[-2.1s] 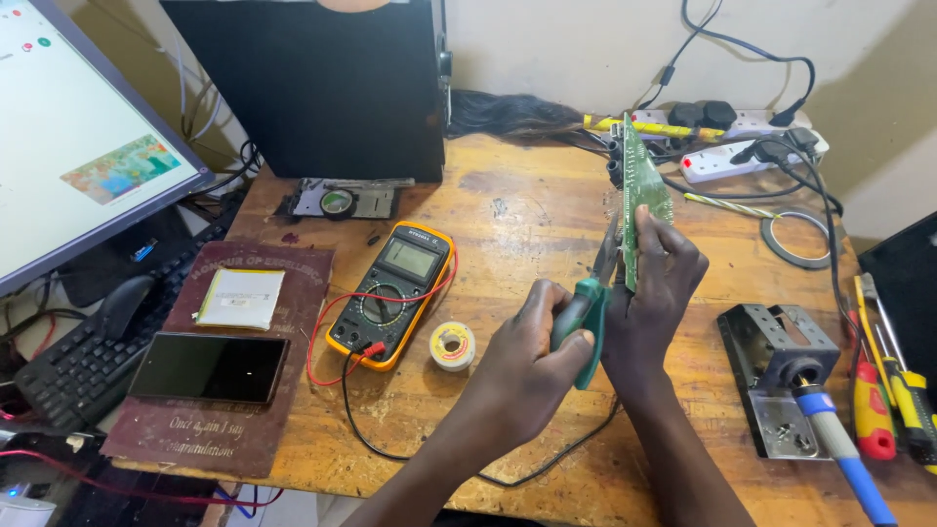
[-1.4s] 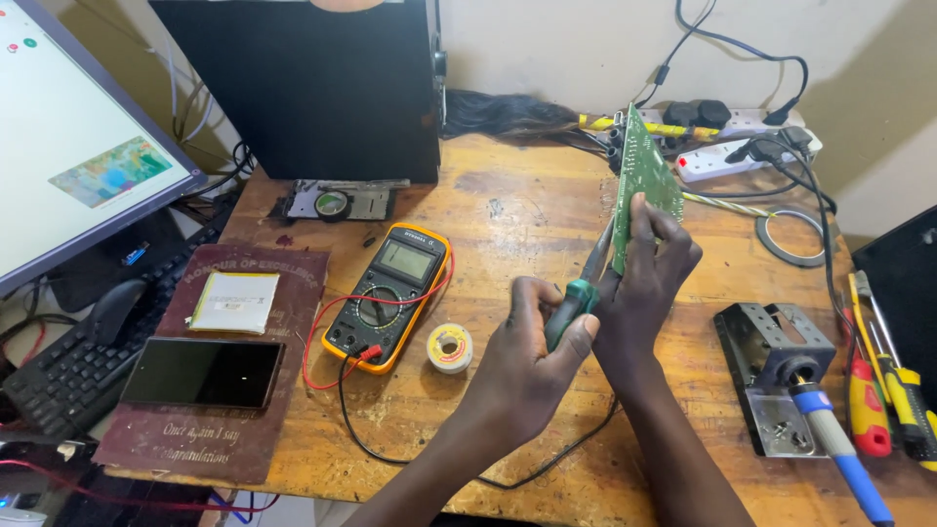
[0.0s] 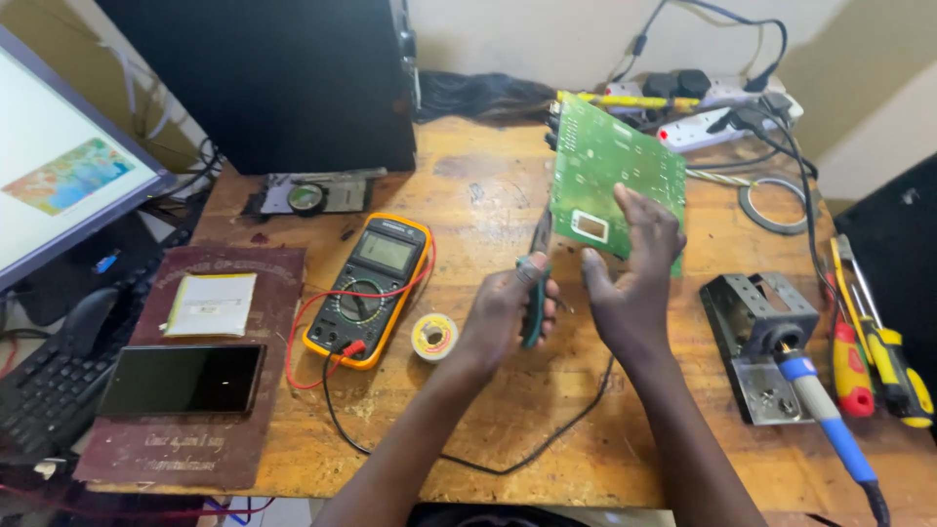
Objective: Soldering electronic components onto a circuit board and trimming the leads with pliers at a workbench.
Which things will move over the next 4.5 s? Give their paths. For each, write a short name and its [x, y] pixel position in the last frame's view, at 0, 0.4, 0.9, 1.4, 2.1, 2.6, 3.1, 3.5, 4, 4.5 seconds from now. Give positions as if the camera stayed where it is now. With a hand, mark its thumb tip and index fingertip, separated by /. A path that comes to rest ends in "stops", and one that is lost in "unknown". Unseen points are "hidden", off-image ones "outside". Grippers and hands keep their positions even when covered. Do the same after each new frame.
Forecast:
green circuit board: [615, 179] [615, 186] [631, 187] [631, 192] [622, 193] [607, 191] [600, 195] stops
blue soldering iron: [817, 398] [817, 398] [858, 398] [895, 434] [797, 349] [617, 294] [586, 309] [591, 314] [627, 307] [603, 313]
left hand: [545, 257]/[558, 294] [533, 254]/[550, 292] [533, 253]/[552, 291] [530, 258]/[547, 291] [528, 256]/[544, 291] [528, 255]/[552, 293] [531, 257]/[555, 298] [532, 262]/[560, 304] [523, 261]/[557, 302] [522, 261]/[558, 303]
right hand: [587, 256]/[618, 189] [731, 364]/[707, 355] [858, 402]/[846, 379] [872, 419]/[883, 419] [776, 331]/[778, 308] [599, 266]/[620, 258] [575, 278]/[605, 278] [581, 278]/[608, 284] [624, 278]/[638, 277] [599, 281]/[621, 282]

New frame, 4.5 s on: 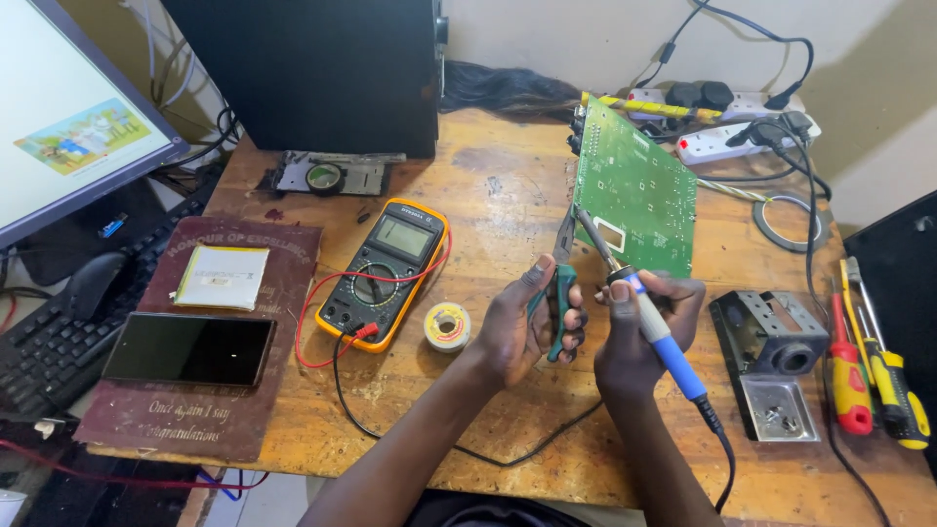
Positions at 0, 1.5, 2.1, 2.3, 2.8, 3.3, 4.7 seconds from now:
green circuit board: [634, 190] [640, 190] [591, 191] [587, 191] [586, 209] [591, 216] [591, 216]
green-handled pliers: [562, 280] [558, 283] [522, 259] [520, 257] [524, 278] [516, 321] [524, 309]
blue soldering iron: [644, 307] [684, 296] [744, 294] [781, 311] [676, 283] [677, 286] [585, 239]
spool of solder wire: [447, 326] [447, 326] [447, 326] [447, 326] [447, 326] [447, 326] [509, 271]
left hand: [549, 255]/[581, 299] [539, 254]/[576, 302] [498, 231]/[532, 266] [496, 229]/[527, 263] [538, 280]/[543, 270] [511, 343]/[504, 299] [523, 295]/[517, 248]
right hand: [626, 279]/[646, 282] [671, 269]/[679, 263] [716, 276]/[749, 268] [756, 292]/[786, 284] [650, 257]/[681, 242] [650, 259]/[677, 243] [562, 228]/[581, 198]

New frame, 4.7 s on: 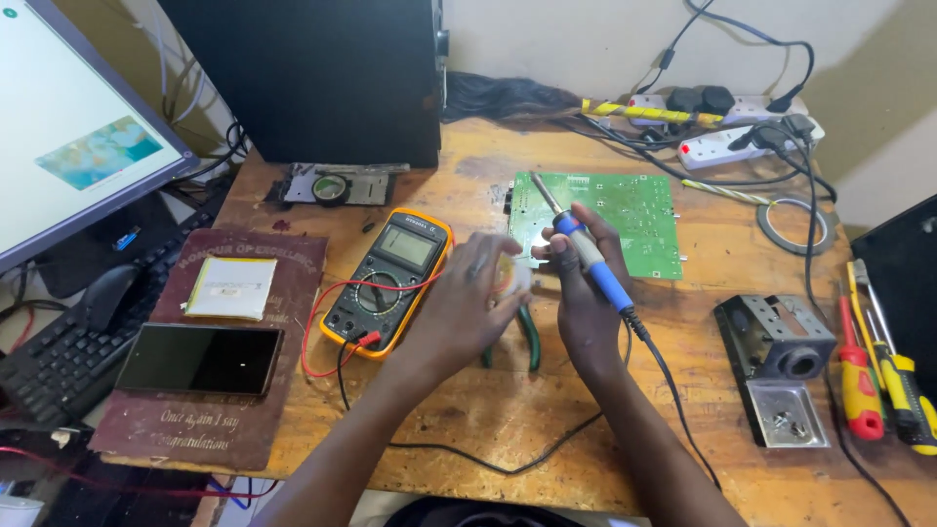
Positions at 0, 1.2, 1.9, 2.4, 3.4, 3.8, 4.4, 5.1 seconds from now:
blue soldering iron: [583, 246] [600, 248] [605, 259] [588, 264] [580, 264] stops
spool of solder wire: [509, 278] [522, 283] [468, 232] stops
left hand: [523, 302]/[516, 255] [542, 301]/[537, 256] [485, 253]/[464, 201] [486, 260]/[472, 207] stops
right hand: [560, 235]/[578, 205] [559, 242]/[585, 222] [595, 247]/[599, 242] [579, 253]/[584, 250] [570, 251]/[576, 251] stops

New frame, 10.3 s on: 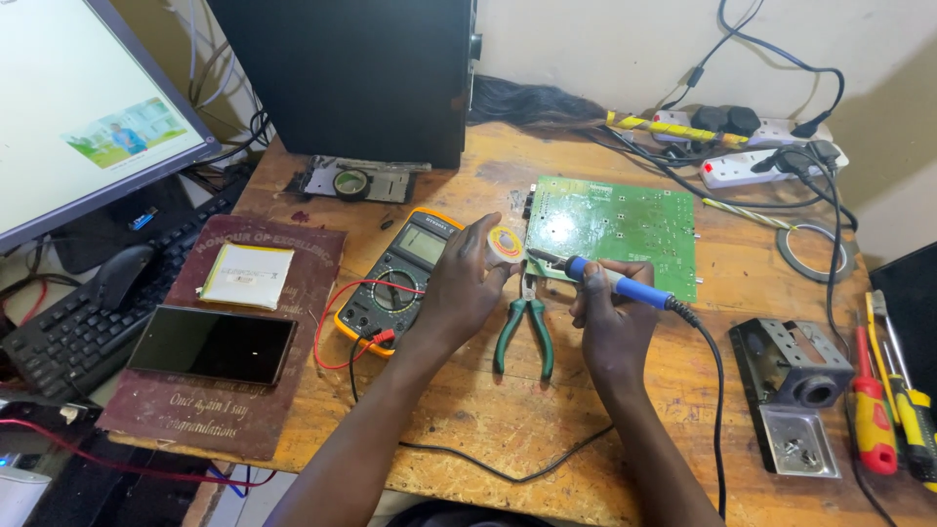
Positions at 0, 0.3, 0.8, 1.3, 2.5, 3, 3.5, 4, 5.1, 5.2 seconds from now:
green circuit board: [612, 236] [612, 236] [612, 236] [612, 235] [637, 225] [638, 225] [638, 222] [634, 221] [623, 207] [621, 206]
green-handled pliers: [526, 313] [526, 313] [526, 313] [535, 315] [541, 283] [548, 283] [547, 283] [552, 280] [538, 280] [537, 278]
blue soldering iron: [602, 277] [617, 274] [637, 267] [589, 251] [652, 249] [655, 251] [658, 249] [645, 248] [646, 288] [642, 287]
spool of solder wire: [504, 247] [501, 245] [495, 260] [489, 273] stops
left hand: [509, 266]/[499, 215] [509, 265]/[496, 211] [504, 292]/[506, 238] [521, 332]/[510, 303] [533, 297]/[538, 267] [537, 293]/[542, 264] [546, 293]/[545, 262] [548, 268]/[547, 263] [524, 253]/[548, 284] [524, 252]/[548, 284]
right hand: [592, 262]/[596, 266] [611, 259]/[617, 263] [631, 253]/[636, 245] [583, 289]/[577, 250] [625, 267]/[631, 259] [619, 263]/[635, 260] [619, 260]/[639, 260] [615, 266]/[628, 259] [656, 285]/[636, 283] [652, 289]/[631, 288]

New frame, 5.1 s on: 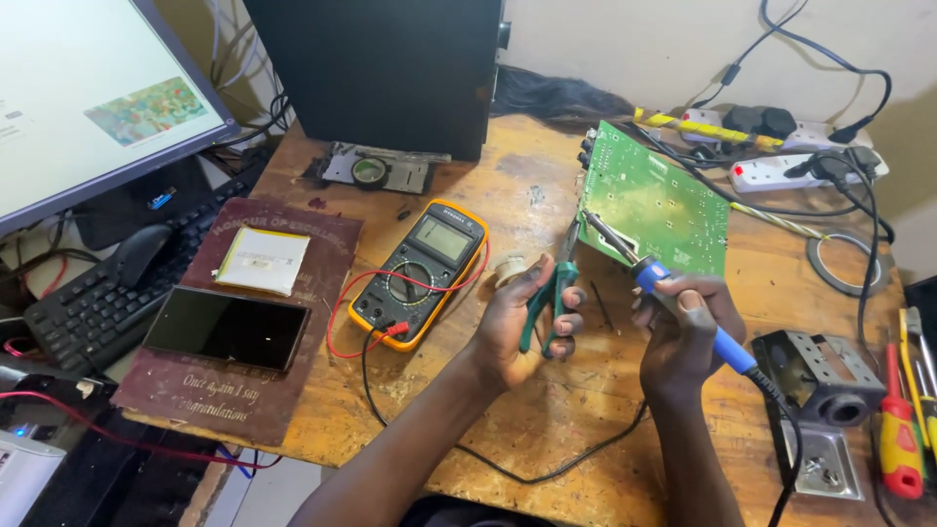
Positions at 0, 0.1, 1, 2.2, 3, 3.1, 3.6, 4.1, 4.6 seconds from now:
green circuit board: [653, 209] [652, 209] [652, 214] [648, 206] [659, 220] [657, 220] [654, 227] [627, 228] [622, 216]
green-handled pliers: [559, 281] [559, 279] [560, 281] [558, 278] [566, 285] [566, 284] [561, 284] [539, 280] [529, 273]
blue soldering iron: [674, 296] [669, 295] [648, 305] [688, 285] [690, 286] [690, 277] [658, 245] [643, 241] [638, 242]
left hand: [546, 252]/[570, 286] [546, 252]/[570, 286] [548, 255]/[572, 285] [539, 259]/[575, 267] [552, 265]/[573, 279] [553, 266]/[573, 281] [549, 261]/[571, 290] [529, 258]/[550, 277] [520, 250]/[543, 270]
right hand: [685, 294]/[662, 290] [681, 298]/[657, 295] [644, 313]/[622, 310] [717, 289]/[692, 279] [701, 285]/[679, 284] [682, 279]/[674, 270] [625, 257]/[636, 257] [630, 244]/[629, 224] [630, 234]/[627, 229]

